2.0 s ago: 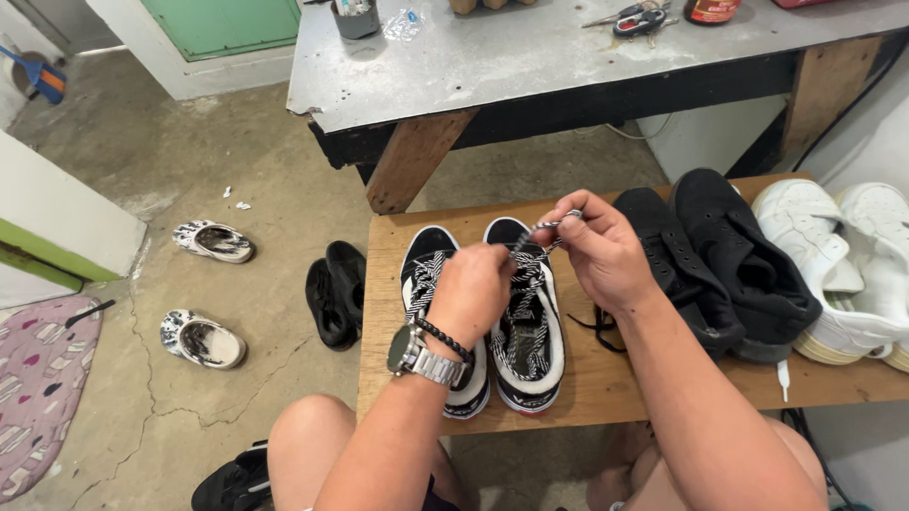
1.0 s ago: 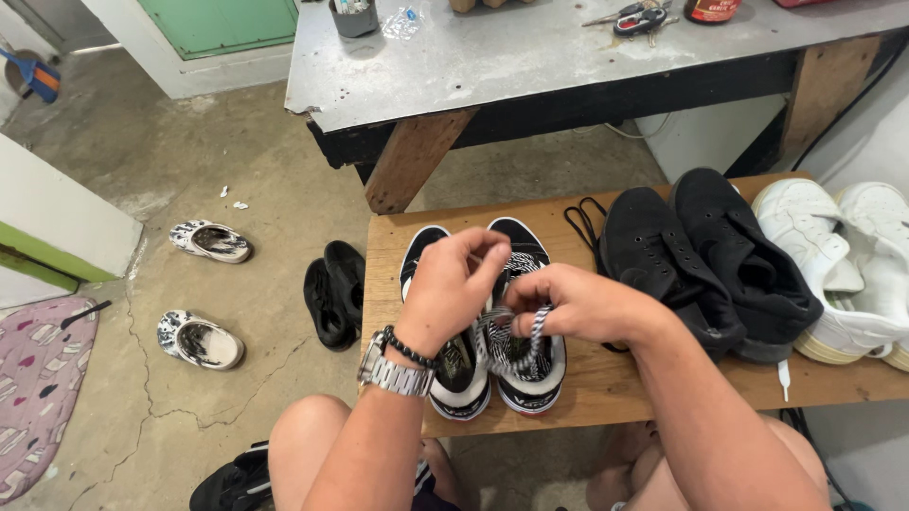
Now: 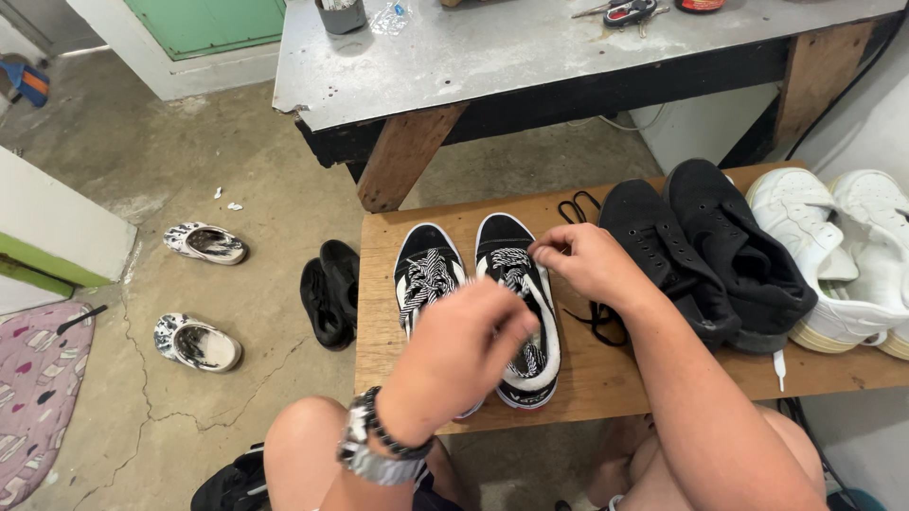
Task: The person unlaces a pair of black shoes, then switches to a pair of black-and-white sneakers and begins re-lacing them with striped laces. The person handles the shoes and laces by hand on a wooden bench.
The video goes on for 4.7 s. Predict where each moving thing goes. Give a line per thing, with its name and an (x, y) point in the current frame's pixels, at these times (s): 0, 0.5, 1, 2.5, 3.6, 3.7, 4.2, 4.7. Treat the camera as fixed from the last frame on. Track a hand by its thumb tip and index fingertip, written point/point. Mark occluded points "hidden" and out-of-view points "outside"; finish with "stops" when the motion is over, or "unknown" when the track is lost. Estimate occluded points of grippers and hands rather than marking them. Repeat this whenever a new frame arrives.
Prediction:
black-and-white striped shoelace: (511, 273) (522, 289) (526, 289) (515, 253) (529, 229) (519, 262) (522, 278) (530, 327)
left hand: (528, 322)/(516, 322) (513, 280)/(510, 276) (502, 289)/(502, 291) (512, 233)/(509, 248) (538, 239)/(534, 235) (524, 241)/(522, 234) (493, 330)/(539, 301) (514, 298)/(497, 296)
right hand: (538, 256)/(533, 252) (529, 253)/(537, 253) (523, 267)/(540, 275) (543, 240)/(539, 243) (552, 256)/(541, 251) (556, 313)/(532, 299) (541, 217)/(533, 217) (516, 266)/(509, 261)

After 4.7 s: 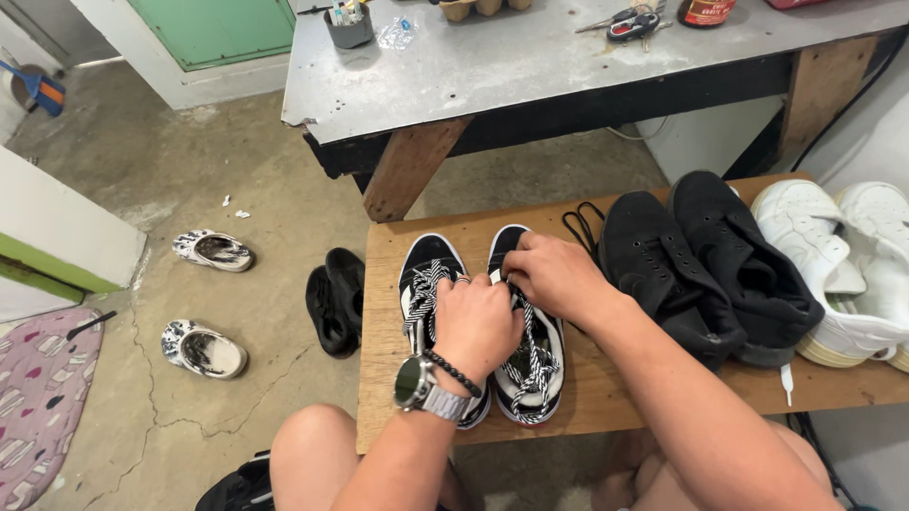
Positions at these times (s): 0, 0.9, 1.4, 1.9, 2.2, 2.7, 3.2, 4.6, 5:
black-and-white striped shoelace: (531, 338) (525, 294) (530, 338) (538, 274) (534, 260) (555, 277) (524, 312) (531, 347) (530, 326)
left hand: (515, 309)/(499, 306) (514, 299)/(497, 287) (524, 235)/(526, 226) (517, 264)/(513, 263) (504, 220)/(511, 214) (526, 273)/(528, 263) (488, 272)/(494, 271) (499, 305)/(514, 290) (499, 307)/(505, 297)
right hand: (517, 276)/(511, 271) (539, 224)/(528, 235) (509, 276)/(507, 269) (557, 235)/(544, 232) (518, 275)/(512, 267) (547, 249)/(532, 250) (544, 351)/(499, 273) (531, 258)/(538, 260) (513, 256)/(516, 259)

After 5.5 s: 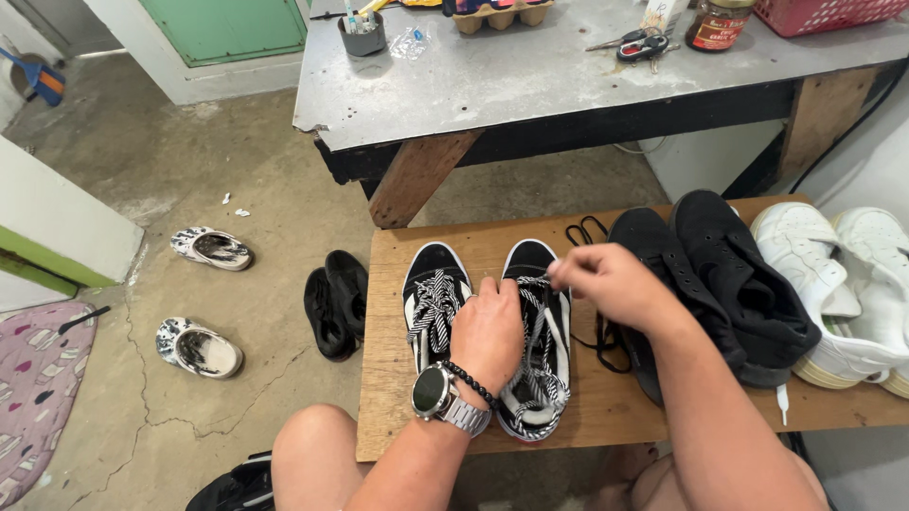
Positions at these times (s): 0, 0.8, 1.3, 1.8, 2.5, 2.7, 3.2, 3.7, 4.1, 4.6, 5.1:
black-and-white striped shoelace: (540, 326) (530, 348) (536, 276) (518, 257) (525, 249) (551, 249) (520, 291) (532, 301) (546, 362) (544, 348) (539, 342)
left hand: (501, 314)/(505, 300) (545, 282)/(541, 267) (537, 279)/(528, 259) (516, 234)/(528, 230) (496, 239)/(510, 243) (527, 269)/(529, 242) (483, 236)/(502, 243) (602, 385)/(581, 364) (529, 306)/(514, 297) (508, 316)/(505, 312) (514, 268)/(506, 272)
right hand: (554, 273)/(557, 284) (560, 274)/(552, 279) (567, 246)/(552, 242) (537, 287)/(531, 272) (574, 230)/(570, 237) (604, 220)/(595, 222) (550, 322)/(537, 324) (551, 259)/(546, 253) (525, 291)/(521, 281) (531, 264)/(534, 267) (535, 265)/(534, 271)

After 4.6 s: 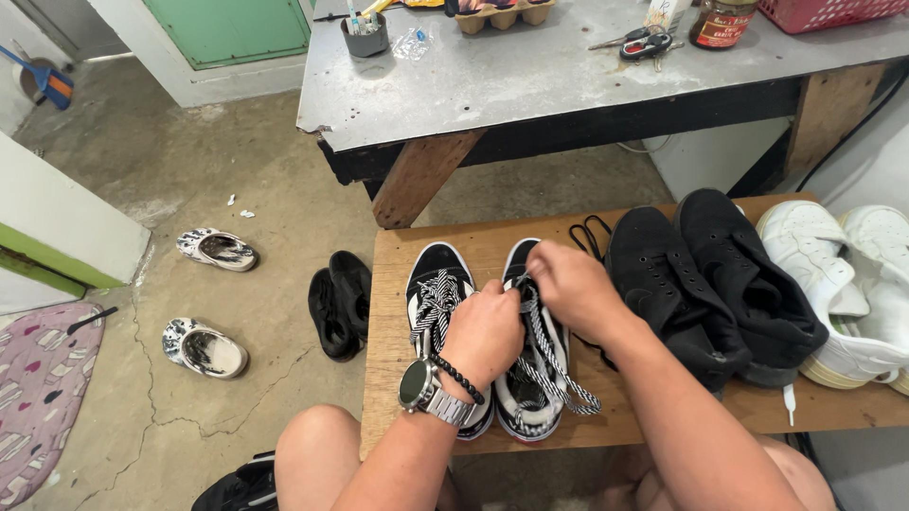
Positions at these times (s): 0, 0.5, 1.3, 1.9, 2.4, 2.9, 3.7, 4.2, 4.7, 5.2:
black-and-white striped shoelace: (547, 348) (542, 341) (539, 336) (556, 301) (551, 294) (537, 329) (539, 355) (541, 352) (543, 354) (540, 343)
left hand: (511, 315)/(508, 312) (518, 267)/(509, 271) (519, 274)/(525, 252) (531, 268)/(544, 230) (516, 242)/(523, 231) (511, 305)/(534, 287) (518, 326)/(517, 310) (509, 325)/(514, 319) (511, 331)/(514, 329) (526, 279)/(514, 250)
right hand: (535, 263)/(537, 266) (539, 265)/(537, 271) (537, 264)/(526, 259) (525, 274)/(516, 263) (524, 285)/(512, 260) (545, 333)/(518, 284) (520, 282)/(524, 271) (527, 265)/(535, 266) (537, 271)/(540, 282) (538, 276)/(529, 279)

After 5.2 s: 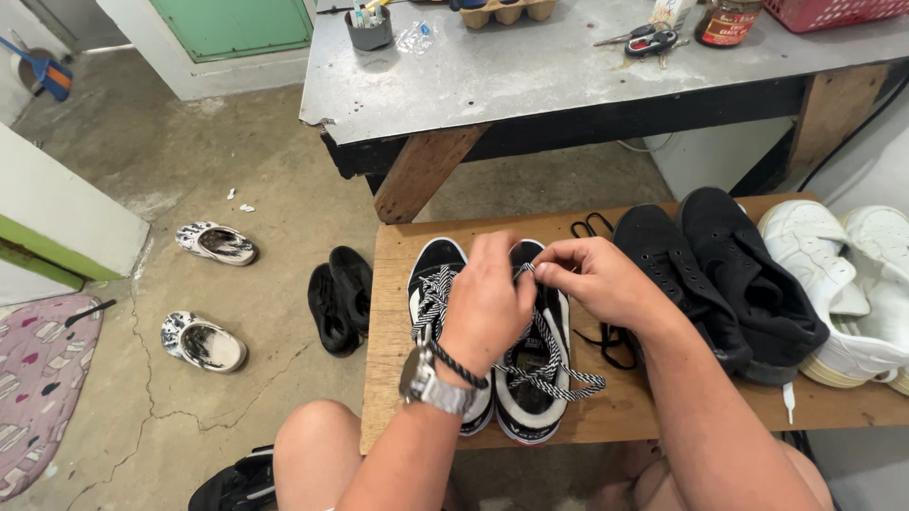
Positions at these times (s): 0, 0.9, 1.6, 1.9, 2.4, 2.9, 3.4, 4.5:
black-and-white striped shoelace: (543, 341) (540, 319) (542, 297) (545, 269) (549, 289) (544, 276) (545, 306) (585, 315)
left hand: (528, 277)/(517, 247) (554, 281)/(539, 270) (554, 275)/(538, 253) (539, 258)/(541, 254) (535, 285)/(534, 251) (534, 250)/(542, 244) (535, 261)/(534, 248) (523, 270)/(514, 274)
right hand: (540, 273)/(531, 277) (558, 249)/(549, 235) (560, 252)/(552, 246) (556, 261)/(544, 241) (562, 238)/(554, 232) (545, 280)/(538, 263) (562, 278)/(542, 266) (573, 226)/(561, 226)

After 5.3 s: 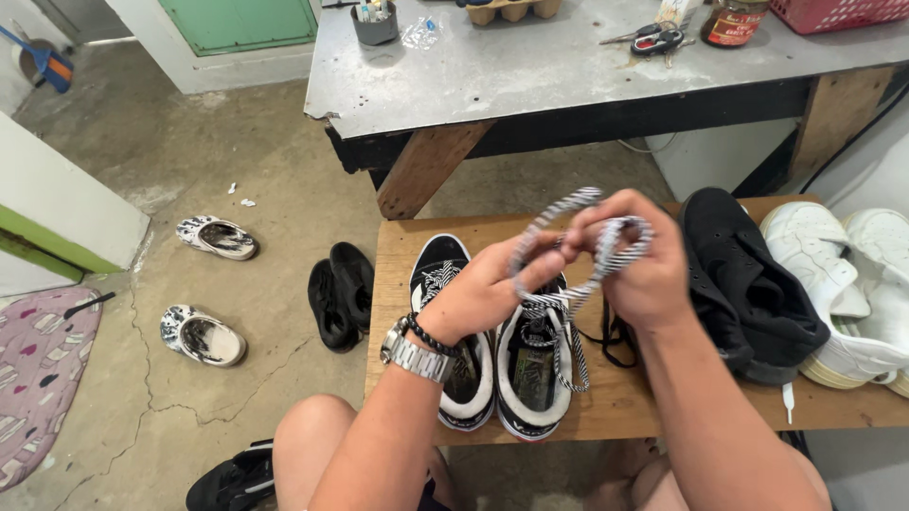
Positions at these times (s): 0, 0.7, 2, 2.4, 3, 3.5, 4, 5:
black-and-white striped shoelace: (575, 270) (562, 293) (575, 329) (569, 289) (576, 305) (539, 239) (616, 155) (545, 170)
left hand: (554, 263)/(568, 254) (543, 176)/(557, 165) (529, 263)/(520, 231) (509, 255)/(522, 258) (570, 218)/(592, 223) (443, 108)/(483, 91) (390, 218)/(407, 224) (420, 123)/(458, 121)
right hand: (594, 231)/(594, 225) (563, 258)/(549, 233) (590, 315)/(573, 269) (604, 284)/(601, 289) (613, 227)/(596, 244) (556, 255)/(537, 268) (766, 114)/(726, 168) (663, 174)/(644, 202)

